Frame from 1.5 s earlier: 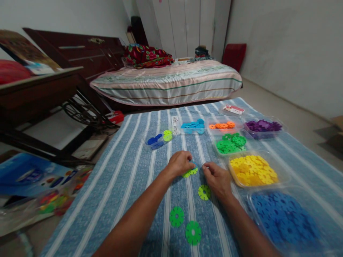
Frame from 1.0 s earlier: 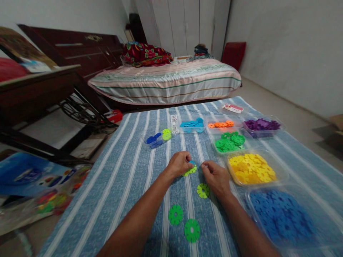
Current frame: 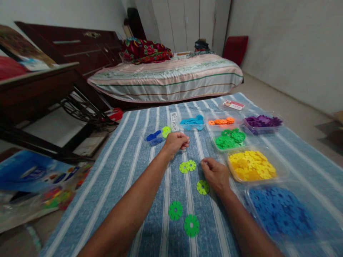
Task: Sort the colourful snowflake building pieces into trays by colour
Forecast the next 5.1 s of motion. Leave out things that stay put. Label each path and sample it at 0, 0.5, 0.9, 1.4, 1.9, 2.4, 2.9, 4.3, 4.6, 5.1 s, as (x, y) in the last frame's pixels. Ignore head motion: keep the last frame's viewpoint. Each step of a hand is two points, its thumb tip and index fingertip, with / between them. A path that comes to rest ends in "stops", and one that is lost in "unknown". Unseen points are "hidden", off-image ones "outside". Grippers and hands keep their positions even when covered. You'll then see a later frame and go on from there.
green snowflake piece: (175, 210) (175, 210) (178, 215) (202, 172) hidden hidden hidden hidden hidden hidden
lime snowflake piece: (191, 166) (191, 166) (191, 166) (191, 166) (191, 166) (191, 166) (191, 166) (193, 164) (193, 165) (169, 152)
left hand: (190, 138)/(187, 140) (177, 206)/(176, 204) (175, 217)/(172, 216) (204, 167)/(200, 169) (207, 148)/(205, 149) (191, 232)/(189, 226) (191, 225)/(186, 228) (191, 168)/(192, 160) (190, 167)/(194, 166) (168, 153)/(170, 153)

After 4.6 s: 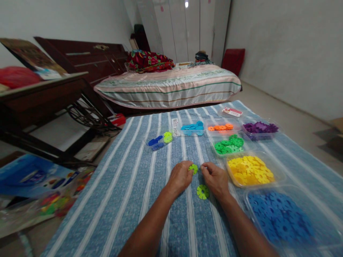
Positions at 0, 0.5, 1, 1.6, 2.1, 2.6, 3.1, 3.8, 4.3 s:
lime snowflake piece: (193, 169) (171, 156) (161, 136) hidden hidden hidden hidden hidden hidden
lime snowflake piece: (186, 172) (186, 172) (186, 172) (186, 172) (186, 172) (186, 174) (166, 134) hidden hidden
left hand: (191, 171)/(194, 170) (169, 157)/(172, 158) (160, 139)/(161, 137) (163, 135)/(166, 135) (172, 137)/(173, 140) (187, 180)/(186, 174) (167, 133)/(166, 135) (173, 141)/(174, 145) (205, 197)/(202, 195)

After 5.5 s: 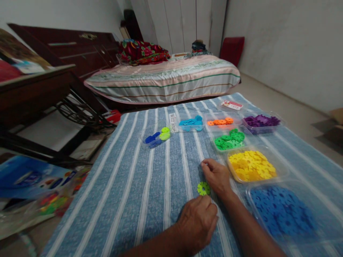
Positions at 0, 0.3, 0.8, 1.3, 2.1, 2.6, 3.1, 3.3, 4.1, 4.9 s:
lime snowflake piece: (204, 188) (204, 188) (202, 185) (200, 182) hidden hidden hidden hidden hidden hidden
left hand: (215, 218)/(213, 221) (210, 212)/(212, 216) (211, 210)/(211, 201) (196, 182)/(196, 189) (156, 129)/(159, 130) (155, 138)/(160, 136) (155, 140)/(159, 138) (155, 141)/(156, 142) (156, 142)/(155, 143) (156, 139)/(157, 141)

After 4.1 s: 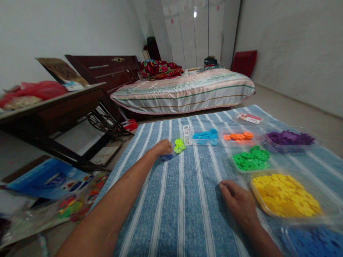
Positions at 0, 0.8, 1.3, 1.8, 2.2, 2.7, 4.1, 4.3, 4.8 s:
clear tray of dark blue and lime pieces: (173, 150) (173, 150) (173, 150) (173, 150) (173, 150) (173, 150) (174, 150) (174, 152) (184, 159)
left hand: (171, 153)/(170, 155) (171, 150)/(172, 152) (173, 152)/(176, 144) (173, 151)/(174, 151) (173, 149)/(175, 149) (173, 149)/(175, 150) (174, 149)/(174, 151) (174, 151)/(174, 152) (187, 160)/(185, 163)

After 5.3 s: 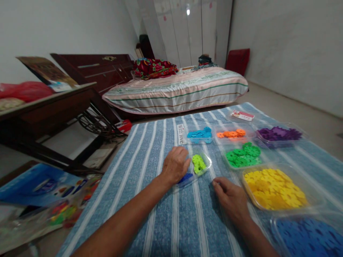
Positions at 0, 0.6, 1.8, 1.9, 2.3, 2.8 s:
clear tray of dark blue and lime pieces: (191, 169) (200, 166) (204, 166) stops
left hand: (188, 159)/(189, 157) (187, 155)/(189, 153) (200, 149)/(190, 155) (200, 154)/(194, 157) (203, 151)/(199, 150) (232, 137)/(226, 132)
right hand: (215, 183)/(212, 185) (207, 190)/(210, 201) (206, 189)/(208, 199) (207, 188)/(208, 199) (206, 187)/(207, 197) (205, 187)/(207, 196)

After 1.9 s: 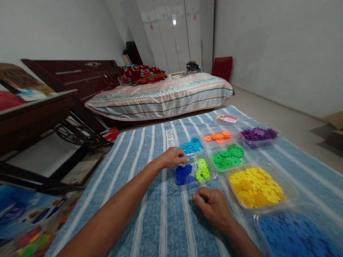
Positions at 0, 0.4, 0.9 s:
left hand: (189, 160)/(183, 164) (192, 156)/(188, 156) (219, 141)/(213, 136)

